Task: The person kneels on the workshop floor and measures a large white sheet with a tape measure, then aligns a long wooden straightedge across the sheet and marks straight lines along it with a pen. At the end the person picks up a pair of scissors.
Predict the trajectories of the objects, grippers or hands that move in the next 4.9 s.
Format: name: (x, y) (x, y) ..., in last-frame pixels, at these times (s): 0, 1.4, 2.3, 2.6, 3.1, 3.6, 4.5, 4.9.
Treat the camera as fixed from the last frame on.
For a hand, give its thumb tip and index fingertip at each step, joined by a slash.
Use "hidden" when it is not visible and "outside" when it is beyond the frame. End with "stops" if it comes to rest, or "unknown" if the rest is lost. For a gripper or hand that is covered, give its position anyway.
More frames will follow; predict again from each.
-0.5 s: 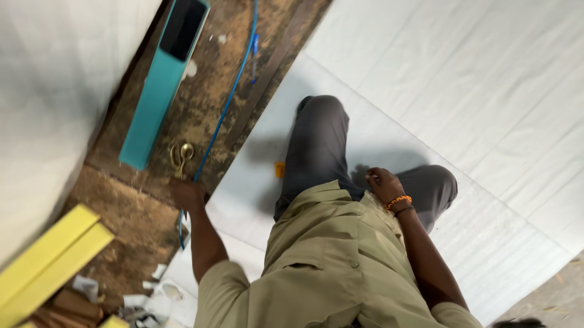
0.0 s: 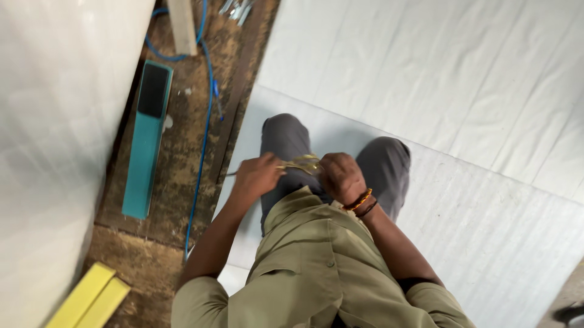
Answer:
brass-handled scissors: (276, 166) (346, 149) (305, 153) (306, 156) (310, 156) (305, 141) (306, 134) (306, 131)
left hand: (280, 170)/(275, 165) (304, 137)/(310, 126) (302, 113)/(304, 119) (302, 112)/(303, 119) (301, 112)/(303, 119) (307, 110)/(302, 120) stops
right hand: (324, 168)/(322, 162) (343, 164)/(333, 177) (295, 158)/(292, 170) (297, 164)/(294, 172) (300, 162)/(296, 172) (295, 151)/(291, 161) (296, 142)/(293, 157) (297, 139)/(293, 151)

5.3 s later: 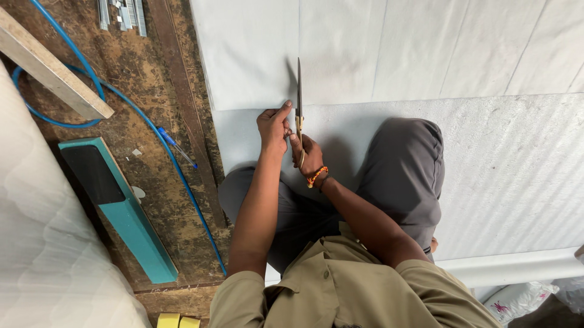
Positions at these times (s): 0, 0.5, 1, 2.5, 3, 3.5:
brass-handled scissors: (299, 113) (298, 96) (296, 89) (300, 75) (302, 63) (302, 41)
left hand: (289, 102)/(285, 115) (285, 101)/(281, 115) (285, 100)/(282, 113) (266, 7)/outside (268, 22)/outside (268, 25)/outside
right hand: (292, 133)/(292, 149) (294, 117)/(291, 134) (289, 105)/(289, 126) (290, 92)/(293, 113) (292, 79)/(295, 102) (292, 56)/(295, 82)

